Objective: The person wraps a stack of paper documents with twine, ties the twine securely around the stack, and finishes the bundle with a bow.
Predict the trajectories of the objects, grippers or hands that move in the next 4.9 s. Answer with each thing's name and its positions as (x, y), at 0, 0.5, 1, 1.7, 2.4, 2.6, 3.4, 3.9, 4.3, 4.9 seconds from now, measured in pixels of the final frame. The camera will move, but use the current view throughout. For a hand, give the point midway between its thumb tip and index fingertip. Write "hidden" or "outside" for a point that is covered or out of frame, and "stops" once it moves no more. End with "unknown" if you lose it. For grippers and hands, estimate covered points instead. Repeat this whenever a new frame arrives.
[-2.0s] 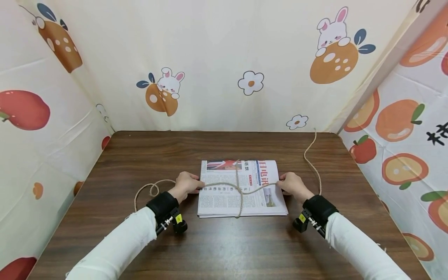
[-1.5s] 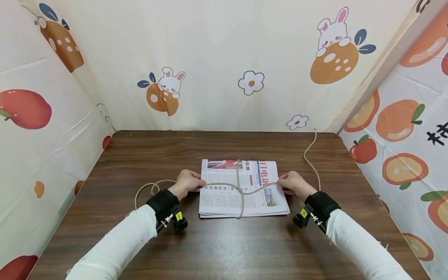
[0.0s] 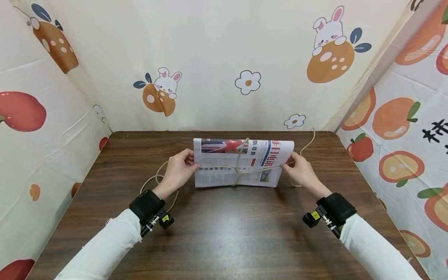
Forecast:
stack of folded newspapers: (241, 163) (237, 187) (235, 192) stops
length of tan twine: (238, 171) (237, 184) (234, 192) stops
left hand: (197, 163) (192, 188) (193, 196) (192, 198) (190, 199) (190, 199) (182, 193) (148, 183) (135, 201) (134, 196)
right hand: (285, 164) (280, 189) (278, 198) (279, 193) (281, 190) (280, 188) (282, 188) (286, 185) stops

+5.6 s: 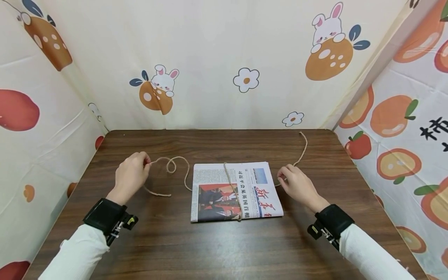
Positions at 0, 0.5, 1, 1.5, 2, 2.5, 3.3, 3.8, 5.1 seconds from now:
left hand: (147, 165) (178, 153) (210, 152) (229, 157) (223, 158) (199, 167) (192, 174) (193, 177) (190, 178)
right hand: (280, 178) (267, 171) (243, 163) (231, 161) (245, 160) (274, 156) (292, 172) (301, 181) (319, 175)

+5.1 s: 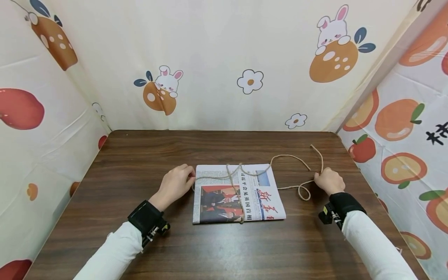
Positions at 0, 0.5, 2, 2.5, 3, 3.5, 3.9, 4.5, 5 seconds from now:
left hand: (193, 179) (193, 180) (197, 174) (211, 162) (222, 160) (219, 159) (215, 157) (212, 159) (210, 162)
right hand: (322, 178) (324, 180) (302, 148) (274, 146) (251, 153) (245, 156) (242, 159) (238, 185) (237, 193)

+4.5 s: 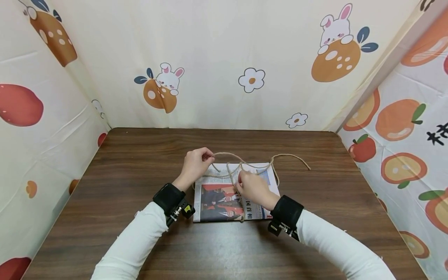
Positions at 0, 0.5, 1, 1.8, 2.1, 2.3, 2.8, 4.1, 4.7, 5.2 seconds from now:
left hand: (213, 158) (211, 161) (210, 163) (216, 172) (218, 175) (221, 177) (225, 182) (230, 181) (238, 186) (240, 189)
right hand: (239, 185) (238, 192) (238, 192) (236, 190) (236, 191) (236, 191) (235, 192) (248, 189) (249, 189) (250, 192)

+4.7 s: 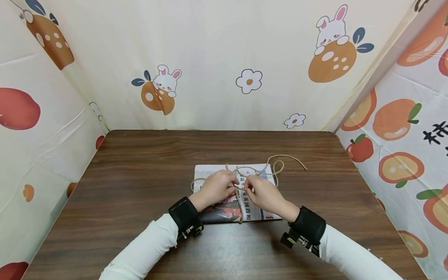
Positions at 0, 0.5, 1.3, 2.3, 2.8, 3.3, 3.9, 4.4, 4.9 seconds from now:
left hand: (236, 187) (238, 190) (242, 192) (250, 204) (249, 207) (248, 208) (243, 206) (244, 210) (228, 194)
right hand: (247, 190) (248, 193) (262, 170) (266, 167) (263, 170) (263, 168) (272, 158) (277, 158) (270, 166)

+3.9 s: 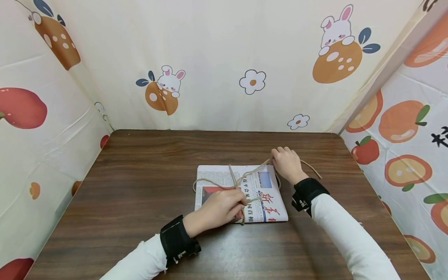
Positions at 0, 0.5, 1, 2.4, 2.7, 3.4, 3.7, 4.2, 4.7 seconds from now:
stack of folded newspapers: (239, 194) (241, 197) (240, 198) (235, 192) (234, 190) (232, 185) stops
left hand: (245, 207) (246, 212) (230, 194) (219, 207) (214, 199) (208, 183) (207, 179) (209, 177) (204, 185)
right hand: (275, 159) (280, 159) (273, 167) (271, 175) (272, 176) (270, 186) (269, 193) (268, 196) (259, 179)

